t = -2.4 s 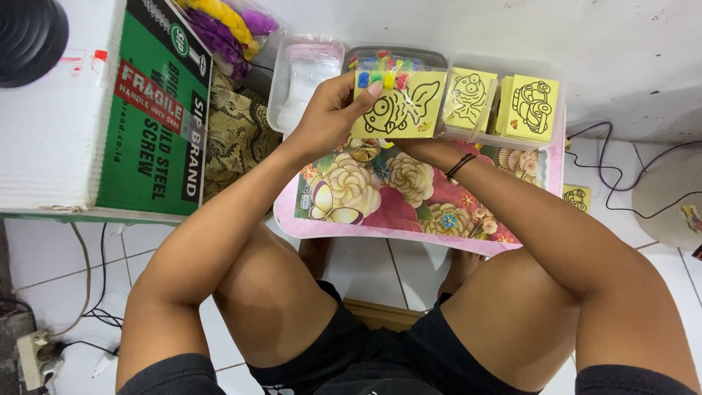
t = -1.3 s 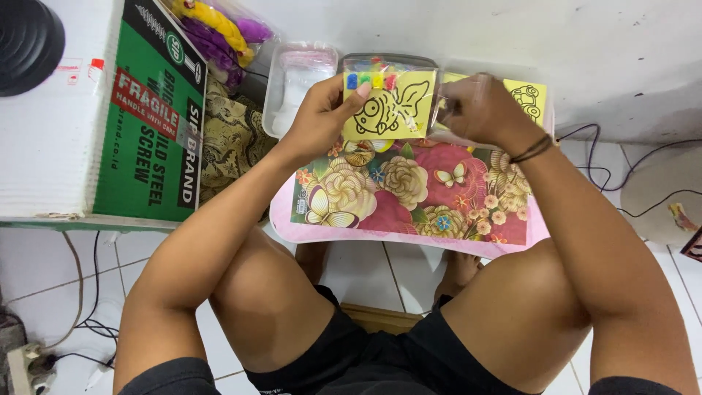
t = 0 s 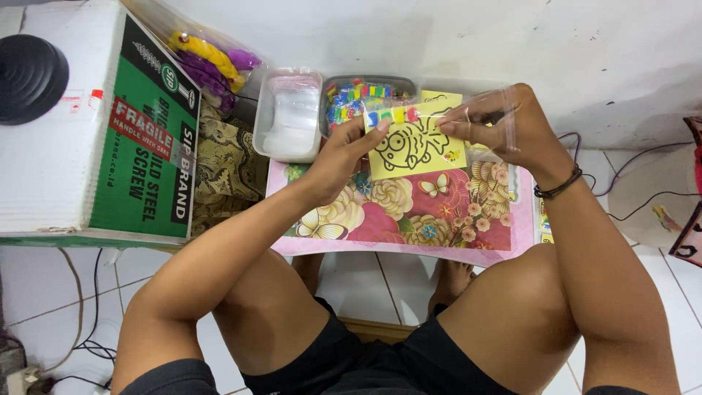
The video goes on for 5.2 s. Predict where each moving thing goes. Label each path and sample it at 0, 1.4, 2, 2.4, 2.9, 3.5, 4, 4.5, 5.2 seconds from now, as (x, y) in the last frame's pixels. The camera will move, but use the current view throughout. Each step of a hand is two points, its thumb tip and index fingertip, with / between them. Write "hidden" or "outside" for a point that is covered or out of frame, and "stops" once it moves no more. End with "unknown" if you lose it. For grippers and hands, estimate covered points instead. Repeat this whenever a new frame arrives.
clear packet with yellow fish card and colored pieces: (415, 139) (402, 127) (400, 125) (397, 125) (391, 122) (400, 162) (386, 125) (401, 107) (417, 151)
left hand: (381, 124)/(390, 135) (382, 145)/(383, 123) (383, 143)/(381, 124) (382, 145)/(379, 123) (376, 140)/(374, 118) (381, 168)/(389, 146) (371, 125)/(372, 117) (380, 118)/(381, 110) (386, 133)/(379, 93)
right hand: (446, 131)/(445, 121) (459, 115)/(457, 111) (512, 72)/(430, 126) (477, 105)/(445, 124) (505, 61)/(475, 102) (439, 147)/(433, 136) (468, 151)/(472, 146) (403, 138)/(405, 139) (434, 161)/(445, 156)

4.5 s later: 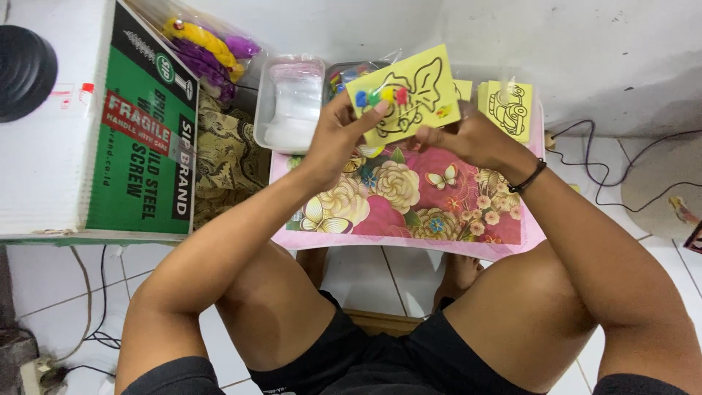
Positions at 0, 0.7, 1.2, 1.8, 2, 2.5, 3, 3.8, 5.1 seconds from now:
clear packet with yellow fish card and colored pieces: (404, 97) (420, 142) (406, 143) (407, 133) (407, 135) (411, 127) (419, 137) (424, 142) (418, 147)
left hand: (381, 108)/(383, 100) (388, 124)/(380, 82) (374, 111)/(363, 73) (374, 118)/(378, 101) (371, 112)/(372, 104) (385, 116)/(387, 112) (386, 118)/(376, 123) (391, 142)/(384, 141) (392, 140)/(386, 94)
right hand: (406, 129)/(408, 130) (437, 152)/(449, 147) (441, 113)/(437, 124) (443, 106)/(439, 109) (438, 110)/(444, 106) (448, 112)/(447, 107) (454, 109)/(457, 115) (453, 94)/(466, 117) (439, 131)/(442, 139)

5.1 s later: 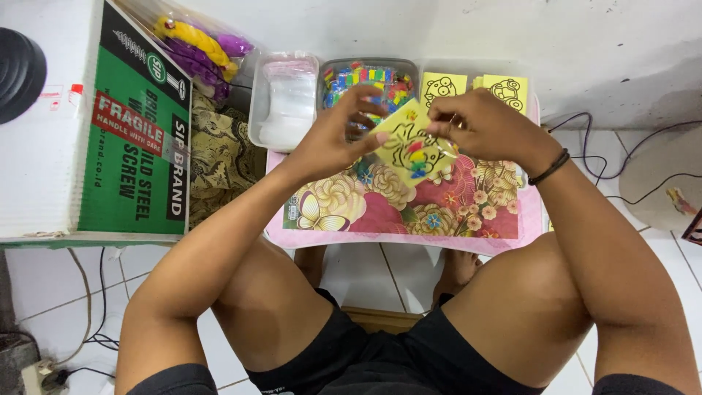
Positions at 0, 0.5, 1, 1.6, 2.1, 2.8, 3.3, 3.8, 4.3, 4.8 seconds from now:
clear packet with yellow fish card and colored pieces: (412, 143) (399, 153) (397, 149) (400, 146) (397, 148) (397, 146) (397, 149) (408, 135) (481, 98) (637, 169)
left hand: (387, 136)/(380, 90) (379, 150)/(384, 143) (379, 144)/(382, 134) (389, 151)/(386, 141) (380, 145)/(382, 137) (381, 145)/(385, 138) (379, 143)/(383, 130) (380, 137)/(382, 115) (380, 151)/(386, 127) (356, 177)/(365, 174)
right hand: (433, 126)/(437, 135) (418, 145)/(399, 103) (421, 147)/(401, 75) (425, 141)/(390, 81) (430, 144)/(396, 82) (424, 147)/(395, 83) (419, 144)/(398, 83) (427, 129)/(415, 81) (503, 93)/(500, 83) (682, 176)/(675, 168)

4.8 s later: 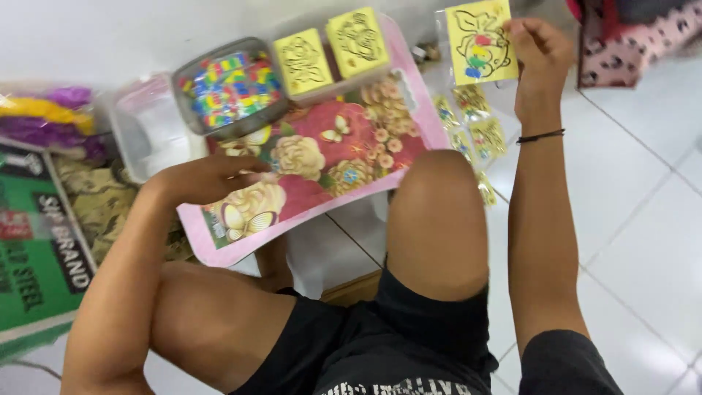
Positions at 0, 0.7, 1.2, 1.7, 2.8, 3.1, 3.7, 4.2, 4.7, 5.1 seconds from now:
clear packet with yellow fish card and colored pieces: (482, 43) (512, 201) (501, 170) (496, 171) (505, 173) (501, 173) (505, 172) (506, 173) (502, 186) (502, 186)
left hand: (249, 180)/(263, 172) (227, 180)/(229, 170) (225, 191)/(228, 179) (226, 191)/(228, 179) (217, 192)/(220, 176) (215, 194)/(221, 176) (228, 193)/(228, 178) (260, 180)/(261, 165) (265, 198)/(263, 187) (262, 207)/(259, 192)
right hand: (517, 30)/(510, 25) (523, 208)/(524, 198) (506, 179)/(507, 169) (489, 185)/(490, 171) (471, 185)/(497, 167) (464, 188)/(495, 171) (467, 187)/(495, 170) (488, 185)/(502, 174) (459, 97)/(476, 74) (274, 118)/(267, 100)

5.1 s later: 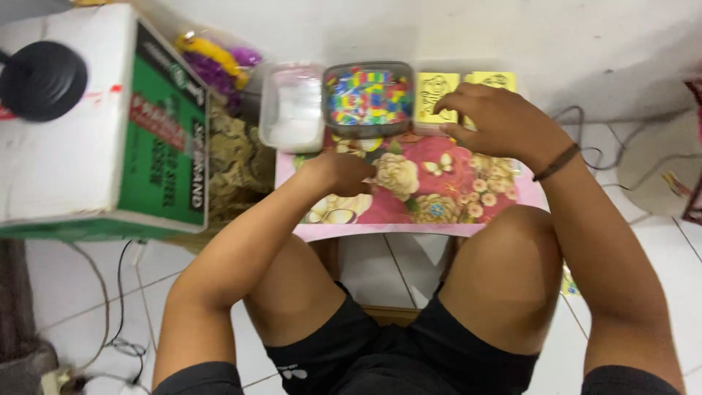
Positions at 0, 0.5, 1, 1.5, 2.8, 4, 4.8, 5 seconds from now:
clear plastic bag: hidden hidden hidden (313, 95) (409, 106) (416, 123) (418, 121) (410, 128)
left hand: (371, 192)/(370, 179) (381, 185)/(377, 184) (401, 192)/(385, 183) (407, 194)/(390, 183) (411, 112)/(415, 80) (403, 133)/(400, 131) (406, 136)/(401, 136) (393, 129)/(390, 124)
right hand: (449, 128)/(446, 111) (329, 117)/(328, 107) (320, 115)/(321, 113) (329, 92)/(324, 89) (446, 98)/(420, 91) (436, 122)/(437, 101) (444, 115)/(437, 110) (444, 114)/(441, 92)

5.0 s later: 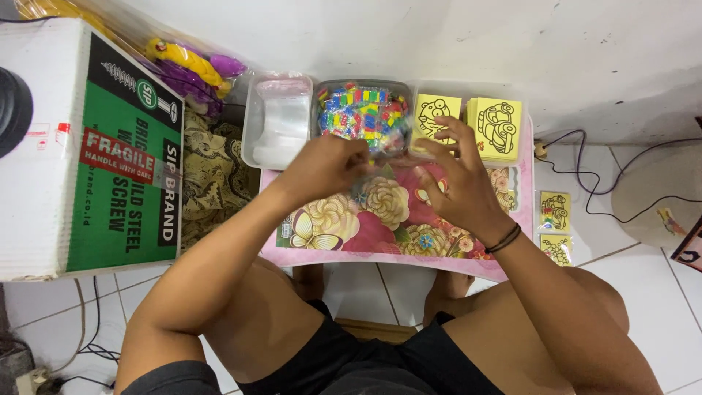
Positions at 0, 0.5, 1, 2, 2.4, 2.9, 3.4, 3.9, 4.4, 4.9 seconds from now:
yellow fish card with white back: (437, 121) (437, 121) (437, 121) (433, 113) (438, 112) (470, 76) (501, 88) (463, 102) (449, 112) (446, 118)
clear plastic bag: (382, 176) (365, 191) (350, 194) (357, 191) (358, 190) (377, 177) (381, 165) stops
left hand: (364, 173)/(362, 166) (335, 201)/(326, 196) (325, 205)/(314, 201) (338, 207)/(319, 201) (337, 206)/(318, 202) (346, 183)/(339, 184) (369, 172)/(350, 173) (368, 168)/(355, 172) stops
right hand: (418, 167)/(415, 144) (413, 178)/(407, 159) (448, 159)/(452, 129) (445, 141)/(447, 123) (469, 135)/(464, 130) (456, 123)/(470, 116) (544, 105)/(549, 102) (508, 114)/(504, 109) (495, 117)/(489, 113) (496, 118)/(490, 116)

